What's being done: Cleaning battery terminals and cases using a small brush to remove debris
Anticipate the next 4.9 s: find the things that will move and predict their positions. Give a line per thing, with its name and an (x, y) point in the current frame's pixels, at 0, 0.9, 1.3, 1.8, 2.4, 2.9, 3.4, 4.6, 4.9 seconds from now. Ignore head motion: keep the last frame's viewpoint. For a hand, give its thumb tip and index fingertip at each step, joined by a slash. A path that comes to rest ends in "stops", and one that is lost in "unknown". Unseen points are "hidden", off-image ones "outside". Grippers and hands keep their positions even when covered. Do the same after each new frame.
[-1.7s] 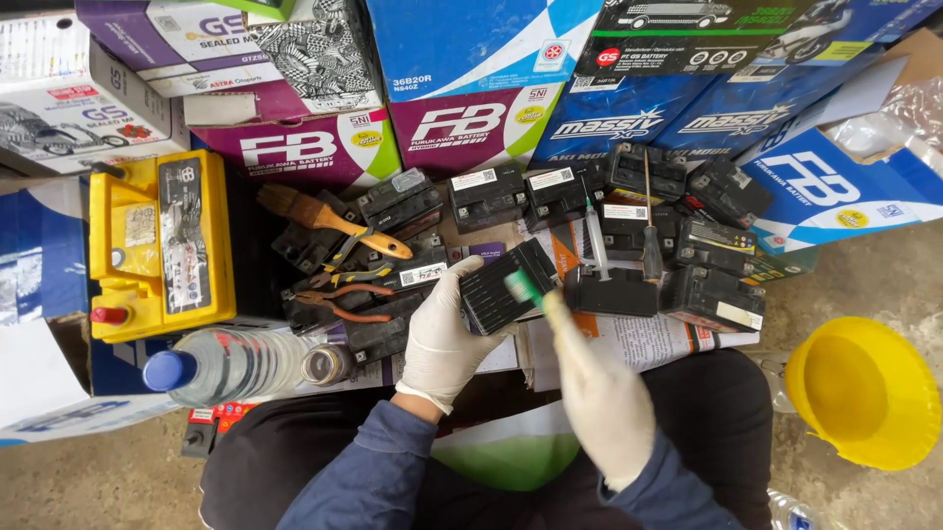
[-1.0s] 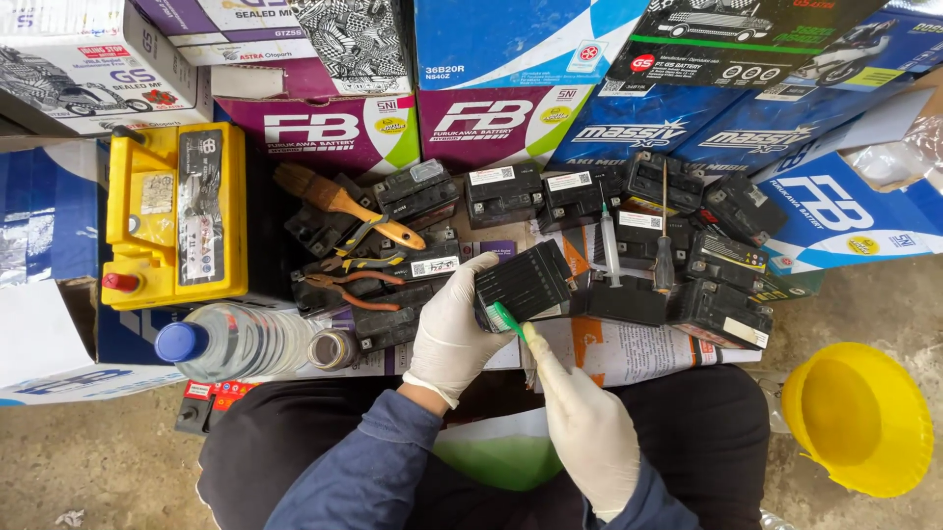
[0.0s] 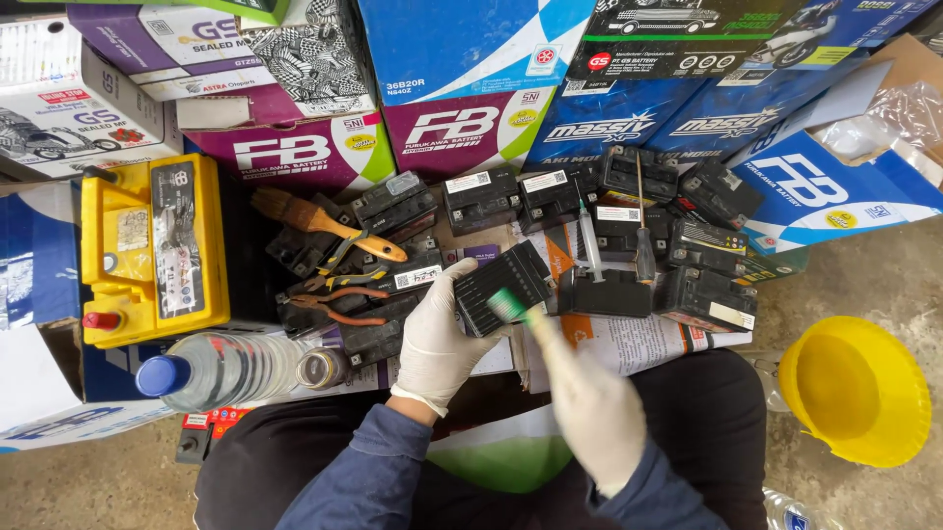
green toothbrush with wooden handle: (530, 319) (508, 311) (509, 294) (531, 273) (568, 291) (571, 309) (530, 314) (519, 341) (506, 349)
left hand: (508, 328)/(472, 263) (501, 327)/(475, 261) (507, 327)/(470, 261) (509, 326)/(436, 236) (509, 325)/(473, 261) stops
right hand: (570, 358)/(540, 315) (535, 352)/(516, 307) (542, 330)/(514, 282) (558, 318)/(537, 268) (590, 334)/(577, 290) (589, 358)/(582, 311) (547, 358)/(538, 313) (534, 357)/(521, 394) (518, 365)/(515, 404)

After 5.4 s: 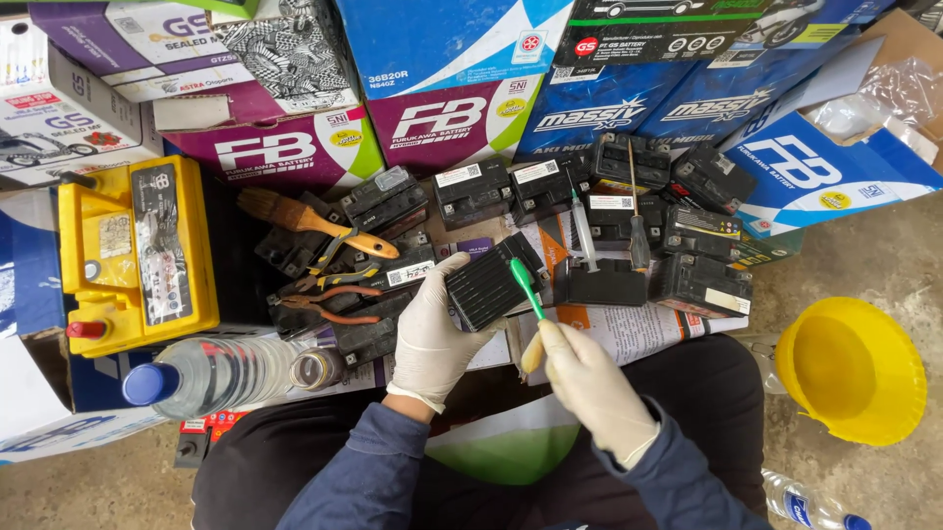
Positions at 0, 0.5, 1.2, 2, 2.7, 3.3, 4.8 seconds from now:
green toothbrush with wooden handle: (536, 309) (492, 350) (497, 355) (492, 357) (490, 340) (514, 301) (485, 319)
left hand: (505, 321)/(465, 259) (502, 324)/(464, 259) (501, 324)/(462, 260) (484, 319)/(465, 261) (505, 326)/(464, 260) (508, 326)/(465, 257) (512, 324)/(471, 253)
right hand: (546, 324)/(531, 365) (500, 365)/(494, 410) (508, 368)/(497, 414) (501, 368)/(485, 416) (501, 352)/(482, 395) (526, 315)/(507, 359) (495, 327)/(489, 377)

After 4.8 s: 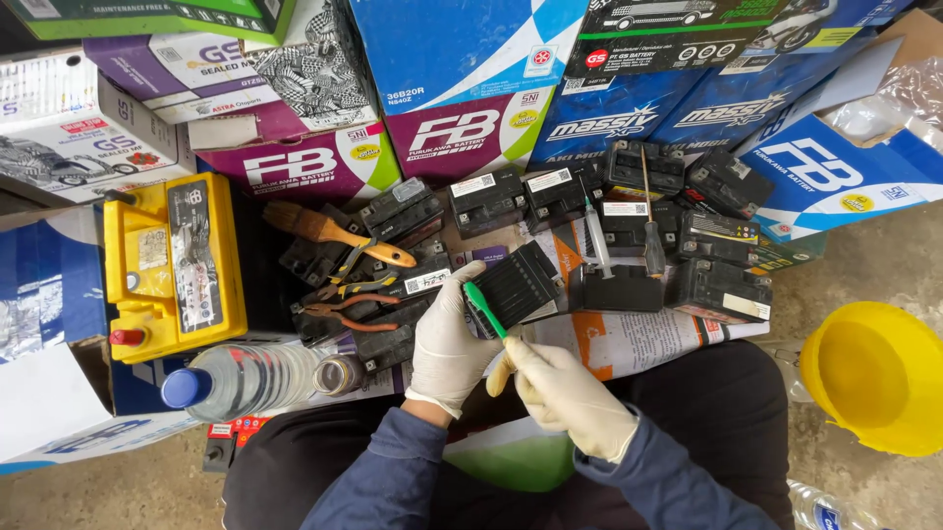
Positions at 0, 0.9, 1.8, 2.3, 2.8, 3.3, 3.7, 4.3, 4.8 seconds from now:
green toothbrush with wooden handle: (497, 327) (540, 283) (517, 295) (555, 259) (566, 284) (580, 315) (501, 346) (530, 331) (543, 328)
left hand: (524, 332)/(482, 263) (517, 324)/(479, 262) (514, 325)/(477, 263) (523, 328)/(480, 263) (521, 326)/(480, 264) (517, 326)/(481, 266) (506, 318)/(480, 265) (516, 325)/(477, 266) (519, 327)/(480, 265)
right hand: (507, 335)/(501, 384) (561, 326)/(551, 283) (546, 327)/(524, 288) (580, 292)/(564, 265) (591, 326)/(573, 285) (606, 358)/(589, 320) (527, 378)/(506, 348) (565, 355)/(537, 329) (566, 359)/(553, 329)

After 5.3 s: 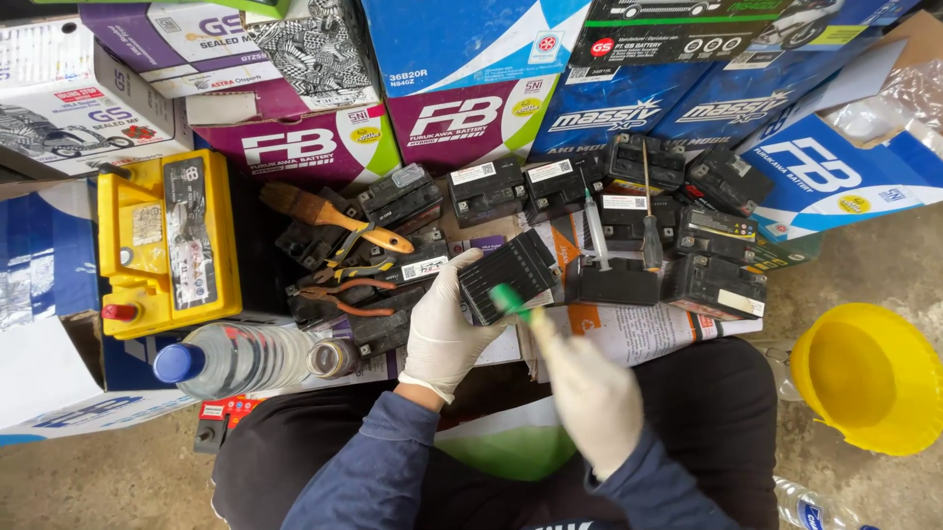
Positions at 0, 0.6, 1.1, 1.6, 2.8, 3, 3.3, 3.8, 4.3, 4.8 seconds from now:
green toothbrush with wooden handle: (530, 317) (521, 322) (552, 287) (520, 325) (544, 303) (529, 318) (548, 303) (515, 302) (544, 260) (521, 311)
right hand: (562, 346)/(540, 314) (545, 351)/(529, 318) (574, 326)/(560, 287) (546, 354)/(529, 323) (574, 334)/(556, 302) (554, 350)/(540, 316) (574, 338)/(559, 301) (547, 331)/(523, 295) (568, 294)/(550, 253) (553, 343)/(527, 305)

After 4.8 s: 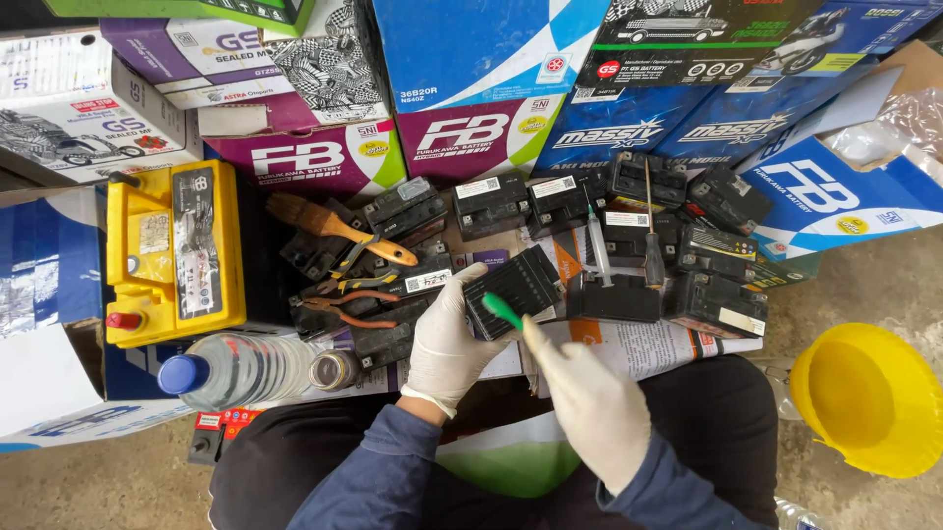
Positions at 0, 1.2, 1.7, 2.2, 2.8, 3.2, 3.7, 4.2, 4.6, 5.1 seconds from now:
small black battery: (510, 293) (509, 292) (509, 292) (510, 293) (515, 291) (518, 289) (533, 282) (529, 276) (519, 284) (516, 282)
green toothbrush with wooden handle: (525, 327) (531, 332) (554, 300) (548, 318) (578, 285) (588, 312) (611, 355) (598, 313) (562, 282) (515, 293)
left hand: (515, 331)/(481, 266) (517, 331)/(481, 268) (513, 331)/(481, 266) (518, 330)/(482, 267) (527, 335)/(485, 255) (541, 332)/(508, 249) (560, 312)/(554, 238) (539, 309)/(510, 255) (519, 322)/(479, 232) (517, 322)/(467, 221)
right hand: (556, 360)/(531, 321) (546, 365)/(546, 325) (577, 338)/(564, 296) (567, 354)/(561, 315) (600, 322)/(588, 281) (602, 345)/(597, 308) (614, 376)/(619, 342) (608, 349)/(610, 308) (579, 322)/(571, 277) (537, 334)/(523, 286)

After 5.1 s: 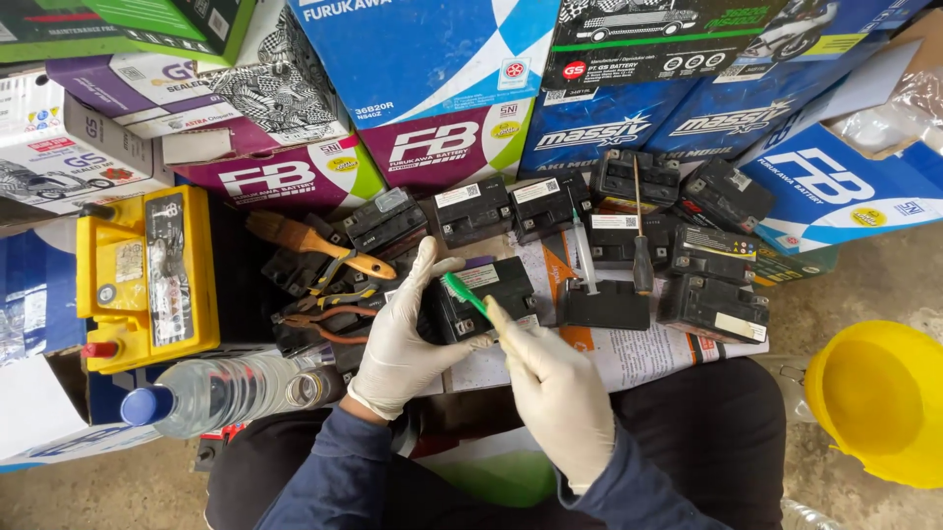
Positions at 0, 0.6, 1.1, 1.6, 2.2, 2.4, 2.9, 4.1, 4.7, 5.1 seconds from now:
small black battery: (483, 299) (485, 299) (488, 297) (488, 298) (495, 298) (491, 296) (482, 299) (475, 308) (496, 314) (493, 316)
green toothbrush with wooden handle: (485, 309) (499, 334) (499, 348) (506, 347) (522, 341) (535, 347) (562, 331) (509, 315) (599, 318) (592, 272)
left hand: (487, 339)/(429, 238) (490, 339)/(432, 235) (504, 337)/(439, 224) (503, 330)/(443, 223) (495, 335)/(446, 237) (496, 335)/(448, 237) (483, 341)/(439, 245) (482, 347)/(466, 266) (498, 352)/(491, 278) (497, 362)/(454, 260)
right hand: (510, 350)/(492, 302) (524, 372)/(510, 329) (537, 374)/(512, 347) (561, 388)/(518, 343) (548, 371)/(534, 341) (568, 367)/(546, 340) (585, 363)/(573, 330) (542, 340)/(517, 306) (605, 347)/(596, 313) (593, 297)/(601, 260)

